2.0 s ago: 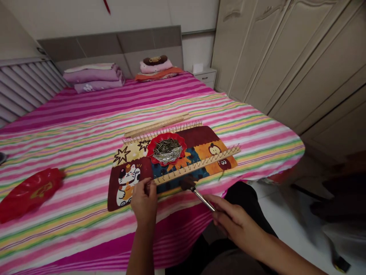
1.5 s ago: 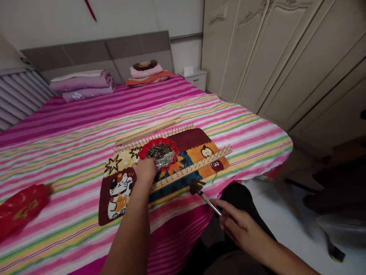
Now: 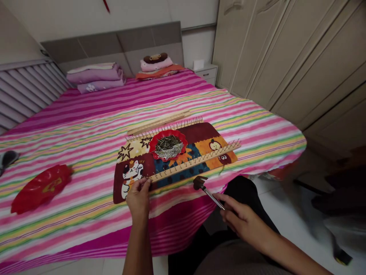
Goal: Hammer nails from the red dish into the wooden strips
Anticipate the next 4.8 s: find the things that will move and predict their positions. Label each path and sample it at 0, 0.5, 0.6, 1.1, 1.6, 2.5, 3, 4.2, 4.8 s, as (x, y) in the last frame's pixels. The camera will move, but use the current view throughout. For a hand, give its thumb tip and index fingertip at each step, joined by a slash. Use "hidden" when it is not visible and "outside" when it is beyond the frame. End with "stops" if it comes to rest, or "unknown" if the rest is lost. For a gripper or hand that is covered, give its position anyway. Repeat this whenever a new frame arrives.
claw hammer: (215, 200) (213, 201) (212, 201) (194, 196) (168, 187) (218, 196) (218, 197) (210, 200) (168, 188)
left hand: (150, 179)/(148, 179) (150, 179)/(149, 179) (150, 179)/(150, 180) (151, 181)/(152, 181) (151, 182)/(153, 182) (162, 155)/(163, 154) (166, 150)/(166, 151) (143, 181)/(142, 181) (147, 183)/(147, 183)
right hand: (218, 210)/(209, 195) (216, 210)/(205, 196) (215, 210)/(204, 196) (200, 202)/(186, 191) (174, 193)/(160, 183) (222, 204)/(212, 191) (222, 206)/(212, 192) (213, 209)/(203, 194) (175, 194)/(161, 186)

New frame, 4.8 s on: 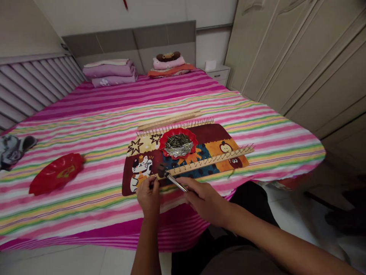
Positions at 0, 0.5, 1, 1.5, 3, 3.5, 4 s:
claw hammer: (180, 186) (169, 186) (174, 185) (169, 187) (232, 198) (228, 202) (220, 199)
left hand: (156, 179)/(156, 178) (155, 180)/(155, 182) (155, 177)/(156, 178) (155, 180)/(157, 184) (158, 159)/(155, 158) (148, 177)/(145, 177) (149, 178)/(147, 177)
right hand: (187, 192)/(173, 182) (176, 192)/(161, 179) (181, 191)/(169, 179) (176, 192)/(162, 181) (233, 208)/(224, 191) (230, 211)/(220, 193) (223, 208)/(212, 193)

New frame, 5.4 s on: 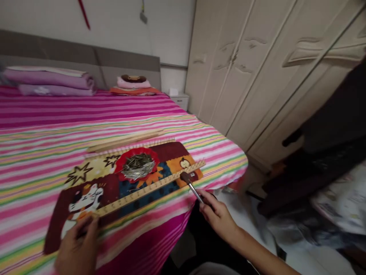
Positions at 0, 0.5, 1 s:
claw hammer: (198, 196) (222, 164) (215, 157)
right hand: (202, 203)/(195, 190) (218, 166)/(216, 161) (182, 176)/(175, 164)

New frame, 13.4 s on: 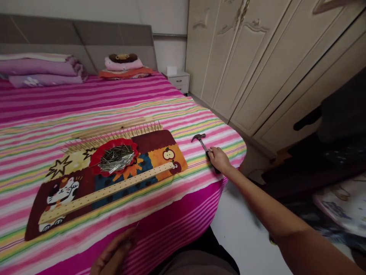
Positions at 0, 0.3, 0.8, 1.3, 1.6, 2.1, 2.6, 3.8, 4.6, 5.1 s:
claw hammer: (206, 150) (205, 151) (175, 164) (191, 165) (193, 165) (193, 165) (193, 165) (182, 176) (199, 194) (200, 197)
metal nail: hidden (147, 216) (143, 190) (149, 178) (156, 170) (162, 165) (164, 166) hidden hidden hidden
right hand: (207, 150)/(207, 147) (200, 152)/(200, 150) (174, 169)/(174, 168) (187, 169)/(187, 168) (189, 168)/(190, 167) (190, 167)/(190, 166) (190, 168)/(190, 166) (185, 185)/(180, 170) (196, 199)/(197, 194) (196, 199)/(197, 194)

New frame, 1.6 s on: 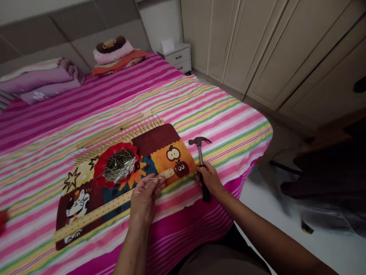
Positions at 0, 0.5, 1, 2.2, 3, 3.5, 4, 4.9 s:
claw hammer: (202, 163) (202, 164) (202, 164) (187, 189) (213, 197) (213, 201) stops
metal nail: (158, 178) (165, 169) (168, 169) hidden hidden hidden hidden hidden
metal nail: hidden hidden hidden hidden hidden (130, 161) (115, 167) (157, 173)
left hand: (158, 178)/(153, 175) (167, 169)/(164, 168) (168, 169)/(167, 168) (170, 169)/(171, 172) (133, 161)/(135, 161) (130, 163)/(130, 166) (118, 166)/(116, 162) (159, 171)/(157, 169)
right hand: (198, 168)/(198, 166) (198, 167)/(198, 165) (198, 167)/(198, 165) (191, 200)/(184, 179) (209, 204)/(211, 195) (209, 205)/(210, 195) stops

